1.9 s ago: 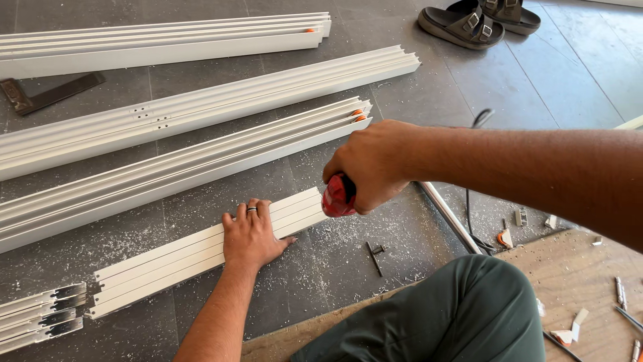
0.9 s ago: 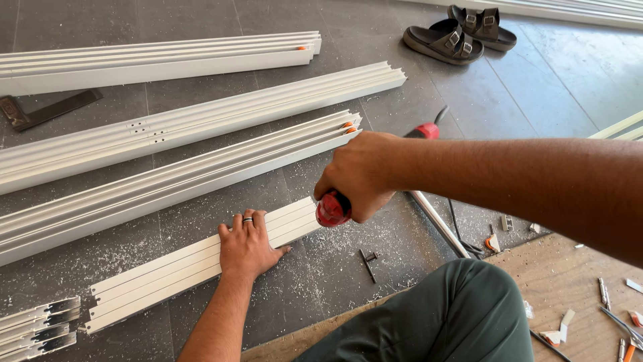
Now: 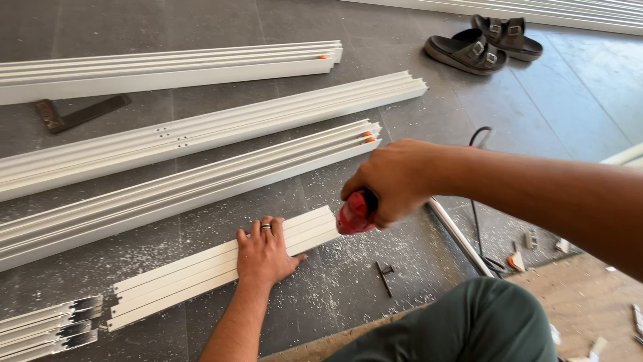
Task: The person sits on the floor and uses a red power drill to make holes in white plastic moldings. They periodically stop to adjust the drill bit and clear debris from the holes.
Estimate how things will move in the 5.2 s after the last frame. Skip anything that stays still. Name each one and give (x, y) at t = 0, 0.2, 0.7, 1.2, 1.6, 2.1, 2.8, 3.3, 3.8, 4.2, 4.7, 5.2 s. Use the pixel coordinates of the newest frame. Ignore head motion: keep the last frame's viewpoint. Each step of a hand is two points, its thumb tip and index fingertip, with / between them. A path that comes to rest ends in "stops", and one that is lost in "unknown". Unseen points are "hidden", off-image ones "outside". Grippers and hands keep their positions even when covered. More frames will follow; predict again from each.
red corded power drill: (358, 212) (372, 189) (391, 196) (379, 198) (378, 203) (365, 203) (374, 174) (377, 191) (363, 196) (345, 200) (354, 202) (358, 193)
right hand: (386, 227)/(348, 197) (403, 213)/(360, 169) (416, 219)/(385, 176) (403, 218)/(374, 180) (405, 223)/(365, 192) (395, 213)/(357, 191) (400, 196)/(361, 155) (399, 210)/(369, 173) (388, 217)/(356, 187) (370, 208)/(340, 193) (389, 205)/(348, 188) (383, 211)/(357, 179)

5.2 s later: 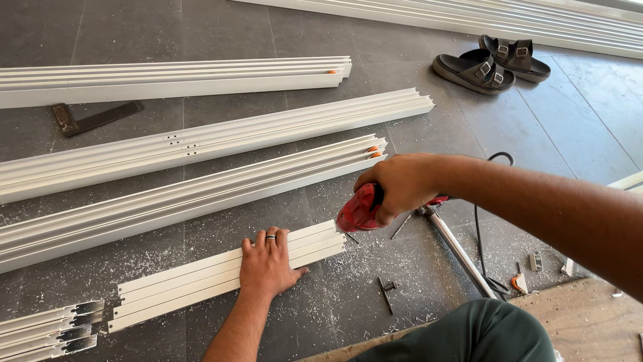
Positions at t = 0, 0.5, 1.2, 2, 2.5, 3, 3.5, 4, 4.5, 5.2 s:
red corded power drill: (362, 209) (359, 217) (372, 208) (385, 191) (380, 201) (383, 202) (387, 201) (366, 200) (362, 200) (359, 201)
right hand: (386, 229)/(361, 195) (400, 225)/(351, 206) (382, 218)/(369, 202) (392, 203)/(376, 185) (391, 213)/(381, 192) (394, 215)/(377, 205) (393, 209)/(391, 201) (389, 218)/(367, 185) (387, 218)/(360, 189) (386, 218)/(357, 193)

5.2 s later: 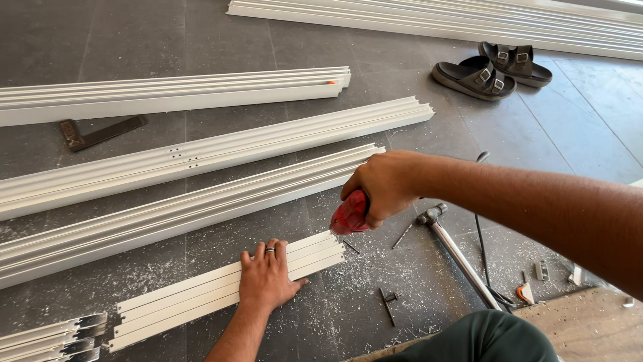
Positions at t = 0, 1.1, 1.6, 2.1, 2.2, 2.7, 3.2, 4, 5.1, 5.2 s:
red corded power drill: (352, 213) (334, 176) (558, 301) outside outside outside outside outside outside outside
bundle of short white moldings: (228, 289) (230, 288) (236, 312) (231, 324) (232, 319) (227, 296) (221, 302) hidden hidden hidden
left hand: (304, 285)/(277, 247) (303, 283)/(277, 242) (294, 290)/(280, 243) (286, 294)/(277, 246) (286, 295)/(277, 246) (286, 295)/(278, 248) (281, 300)/(278, 251) outside/(81, 323) unknown
right hand: (379, 230)/(351, 204) (362, 196)/(328, 160) (540, 334)/(547, 285) unknown

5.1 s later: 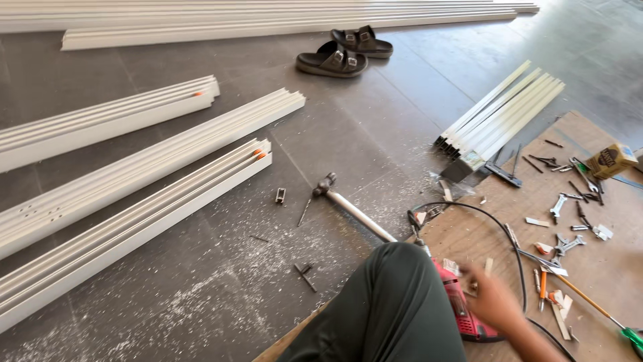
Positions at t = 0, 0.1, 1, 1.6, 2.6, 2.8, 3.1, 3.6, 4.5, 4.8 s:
red corded power drill: (457, 302) (464, 303) (287, 353) outside outside outside outside outside outside outside
T-shaped metal chuck key: (304, 276) (304, 276) (304, 276) (283, 272) (260, 300) (261, 314) (258, 304) (282, 302) (274, 322) hidden
thin drill bit: hidden hidden (246, 263) (239, 286) (243, 286) (251, 283) (247, 282) (249, 288) (247, 291) (249, 295)
right hand: (450, 288)/(455, 259) (458, 331)/(461, 285) (341, 302)/(346, 274) (278, 272)/(279, 268) (256, 302)/(258, 298) (264, 315)/(255, 311) (260, 301)/(255, 301) (272, 286)/(271, 288) (246, 306)/(248, 323) (245, 310)/(252, 325)

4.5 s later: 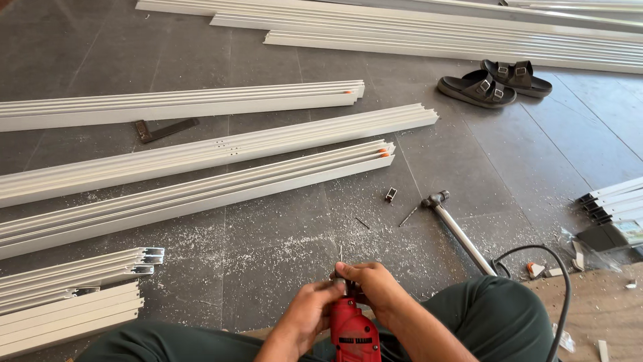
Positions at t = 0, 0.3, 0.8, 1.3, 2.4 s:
red corded power drill: (353, 332) (350, 328) (343, 324) (347, 323) (203, 323)
T-shaped metal chuck key: (354, 289) hidden hidden hidden (424, 233)
thin drill bit: (341, 253) (339, 258) (334, 254) (369, 236) hidden
left hand: (342, 284)/(348, 289) (342, 284)/(354, 289) (337, 282)/(351, 291) (334, 280)/(351, 288) (319, 310)/(314, 317)
right hand: (338, 264)/(334, 279) (334, 268)/(334, 284) (337, 256)/(334, 266) (384, 230)/(387, 231) outside

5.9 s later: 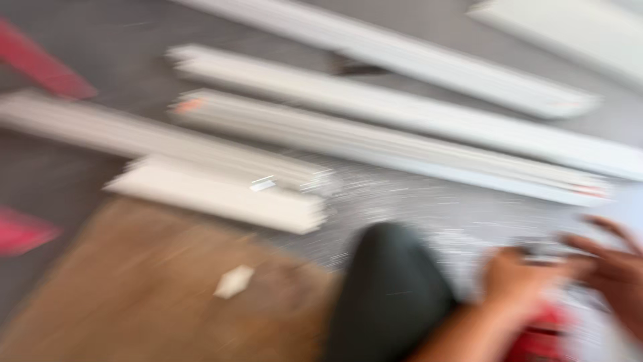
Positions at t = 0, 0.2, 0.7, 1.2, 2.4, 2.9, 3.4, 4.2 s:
red corded power drill: (543, 330) (541, 357) outside outside outside outside outside outside
thick silver drill bit: hidden (591, 260) (637, 281) (629, 287) (617, 301) (606, 302) (584, 299) (571, 283)
left hand: (548, 286)/(527, 292) (593, 310)/(575, 310) outside/(620, 359) outside/(614, 360) (597, 341)/(567, 340) (590, 330)/(574, 335) (560, 321)/(546, 316) (555, 299)/(566, 304)
right hand: (591, 252)/(589, 224) (610, 267)/(609, 239) outside/(642, 252) outside/(637, 258) (632, 298)/(618, 278) (623, 295)/(609, 282) (594, 300)/(582, 289) (620, 336)/(617, 334)

